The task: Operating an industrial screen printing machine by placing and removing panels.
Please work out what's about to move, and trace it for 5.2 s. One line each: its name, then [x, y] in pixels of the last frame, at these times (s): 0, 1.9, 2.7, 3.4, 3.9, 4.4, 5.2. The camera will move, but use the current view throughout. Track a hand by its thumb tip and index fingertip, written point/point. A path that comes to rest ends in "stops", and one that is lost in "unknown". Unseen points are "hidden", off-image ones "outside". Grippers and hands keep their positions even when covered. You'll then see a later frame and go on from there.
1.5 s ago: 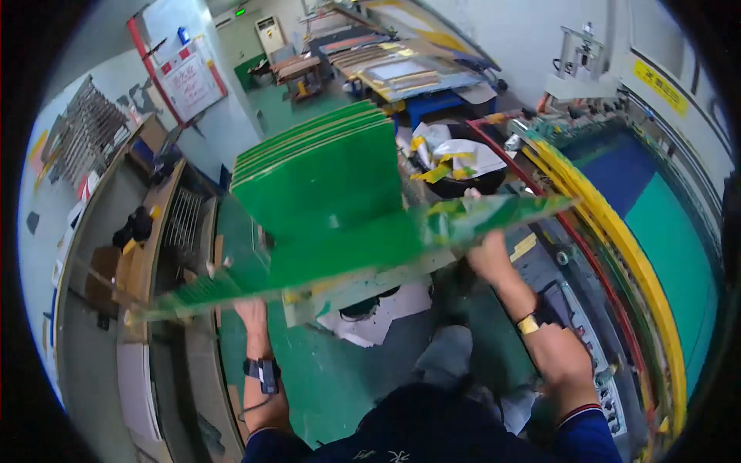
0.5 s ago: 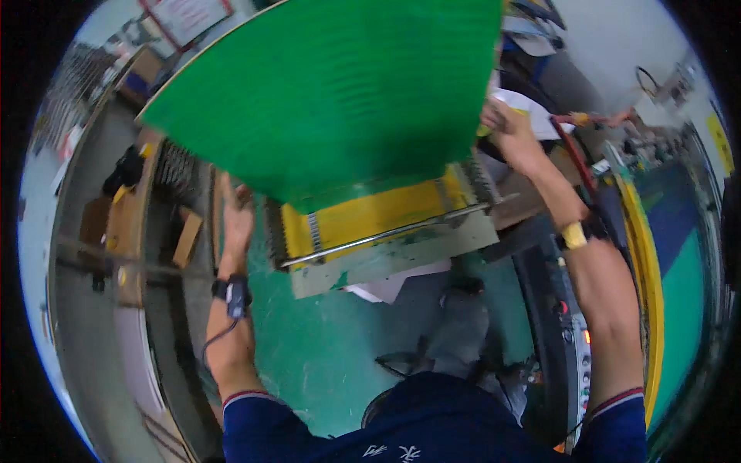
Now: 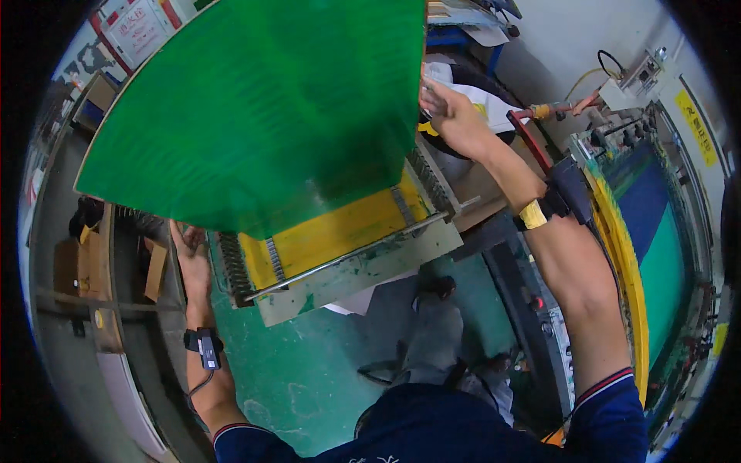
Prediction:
green coated circuit panel: [272, 122] [455, 204] stops
left hand: [202, 240]/[173, 216] [639, 203]/[629, 212] [597, 150]/[591, 144] [608, 161]/[602, 158] [628, 192]/[620, 198] [610, 171]/[607, 169] [624, 218]/[622, 221]
right hand: [435, 120]/[414, 75] [648, 410]/[639, 417] [648, 400]/[639, 408] [649, 403]/[640, 410] [643, 405]/[635, 414] [630, 406]/[634, 407] [614, 431]/[621, 425]

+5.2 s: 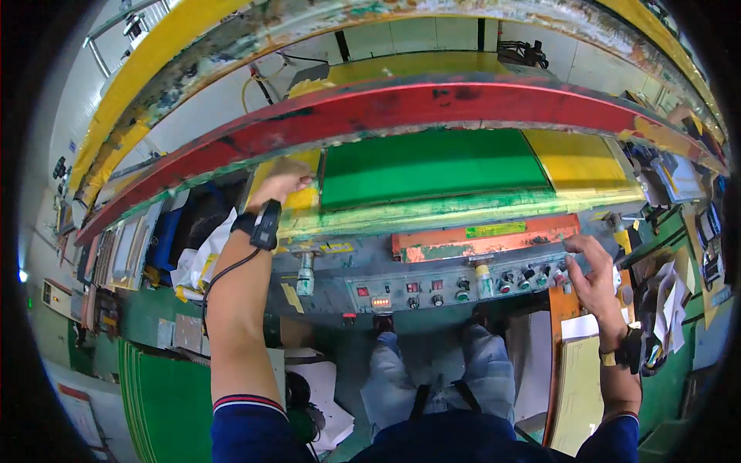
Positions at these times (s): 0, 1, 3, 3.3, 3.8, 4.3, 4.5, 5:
green coated circuit panel with slot pattern: [431, 166] [413, 159] [425, 130] [424, 145] [420, 140] [428, 142] [418, 142] [420, 135]
left hand: [304, 173]/[309, 174] [274, 198]/[274, 195] [296, 157]/[298, 138] [335, 153]/[333, 122] [337, 151]/[335, 120] [335, 160]/[329, 129] [320, 201]/[311, 174] [325, 198]/[320, 176]
right hand: [572, 261]/[571, 246] [558, 96]/[532, 95] [540, 128]/[536, 122] [525, 130]/[524, 129] [519, 134]/[517, 130] [524, 140]/[522, 132] [513, 142]/[512, 135] [518, 136]/[520, 130]

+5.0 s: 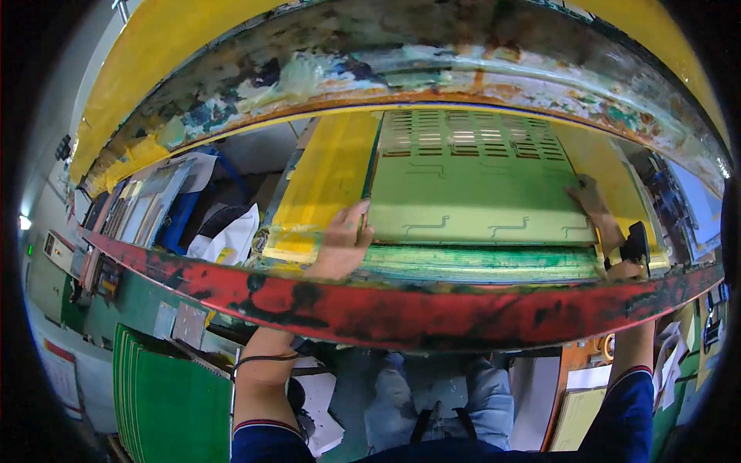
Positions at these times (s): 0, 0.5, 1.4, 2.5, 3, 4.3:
green coated circuit panel with slot pattern: [477, 176] [472, 184] [507, 196] hidden hidden hidden
pale yellow slotted circuit panel: [581, 419] [581, 419] [604, 445] [592, 462] [599, 428] [462, 396]
left hand: [368, 228]/[366, 202] [351, 246]/[350, 223] [412, 393]/[419, 382] [542, 415]/[541, 416] [523, 406]/[527, 401] [323, 410]/[336, 401]
right hand: [566, 188]/[568, 181] [570, 188]/[582, 169] [555, 410]/[569, 390] [505, 455]/[512, 442] outside [543, 410]/[535, 405]

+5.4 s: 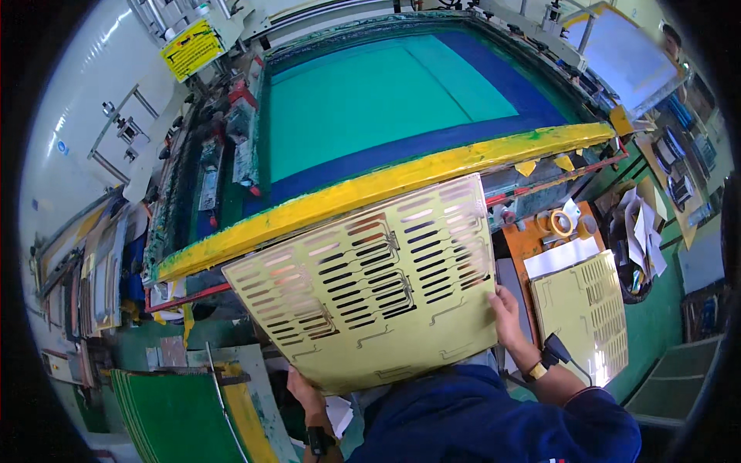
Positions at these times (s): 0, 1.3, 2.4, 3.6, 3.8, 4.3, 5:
green coated circuit panel with slot pattern: [347, 115] [347, 115] [347, 115] [347, 115] [347, 115] [343, 106] [237, 183]
pale yellow slotted circuit panel: [376, 289] [376, 295] [378, 291] [586, 142] [598, 135] [594, 136] [519, 115]
left hand: [292, 366]/[303, 355] [291, 368]/[303, 357] [291, 369]/[304, 358] [242, 196]/[249, 193] [236, 178]/[241, 180] [234, 164]/[236, 167] [157, 288]/[159, 282]
right hand: [491, 294]/[485, 288] [498, 299]/[490, 292] [497, 305]/[497, 292] [667, 210]/[665, 205] [672, 193]/[669, 190] [661, 180]/[661, 173] [621, 143]/[616, 141]

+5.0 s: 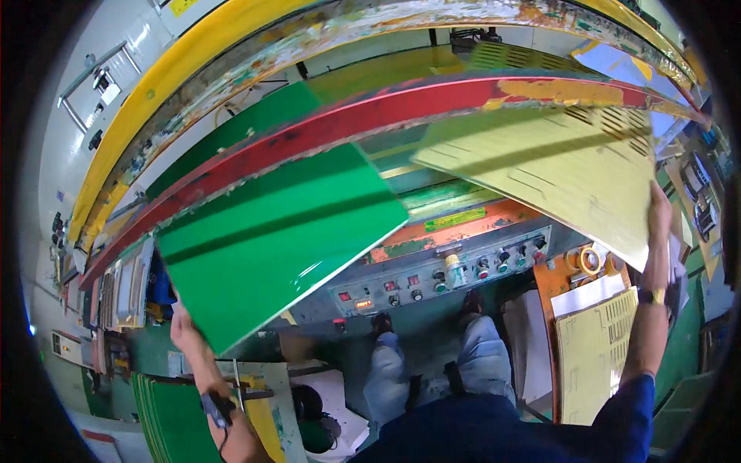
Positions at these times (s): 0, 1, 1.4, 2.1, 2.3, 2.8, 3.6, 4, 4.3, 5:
green coated circuit panel with slot pattern: [272, 220] [186, 292] [186, 297] [188, 292] [188, 292] [186, 289] [179, 305] [156, 385] [182, 437] outside
pale yellow slotted circuit panel: [556, 150] [397, 138] [394, 137] [395, 139] [396, 140] [390, 144] [380, 152] stops
left hand: [185, 309]/[188, 303] [156, 398]/[160, 395] [158, 399]/[161, 396] [160, 399]/[163, 394] [160, 399]/[164, 395] [165, 402]/[168, 398] [179, 414]/[182, 411] outside outside outside
right hand: [654, 183]/[649, 180] [506, 120]/[510, 124] [498, 119]/[502, 123] [491, 119]/[496, 123] [490, 119]/[495, 123] [482, 108]/[490, 116] [304, 207]/[300, 210] [224, 255]/[218, 271] [241, 343]/[230, 327] [242, 410]/[218, 362]

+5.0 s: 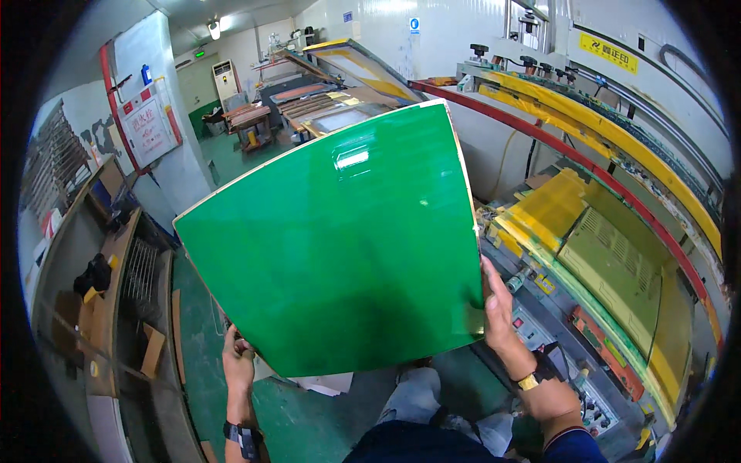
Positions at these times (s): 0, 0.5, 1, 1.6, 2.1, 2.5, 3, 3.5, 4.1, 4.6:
green coated circuit panel with slot pattern: [345, 249] [327, 253] [316, 247] [313, 249] [254, 183] [251, 210] [255, 215] [264, 229] [344, 240] hidden
left hand: [249, 349]/[238, 324] [244, 352]/[230, 327] [231, 340]/[223, 314] [229, 347]/[220, 322] [179, 278]/[163, 245] [206, 298]/[188, 275] [205, 304]/[189, 282] [207, 315]/[195, 290] [396, 291]/[403, 283] [521, 196]/[520, 205]
right hand: [493, 298]/[482, 256] [477, 301]/[470, 256] [480, 273]/[479, 241] [464, 293]/[462, 251] [400, 184]/[403, 150] [369, 216]/[362, 190] [360, 210]/[345, 184] [358, 228]/[349, 212] [541, 318]/[541, 311] [648, 353]/[644, 367]

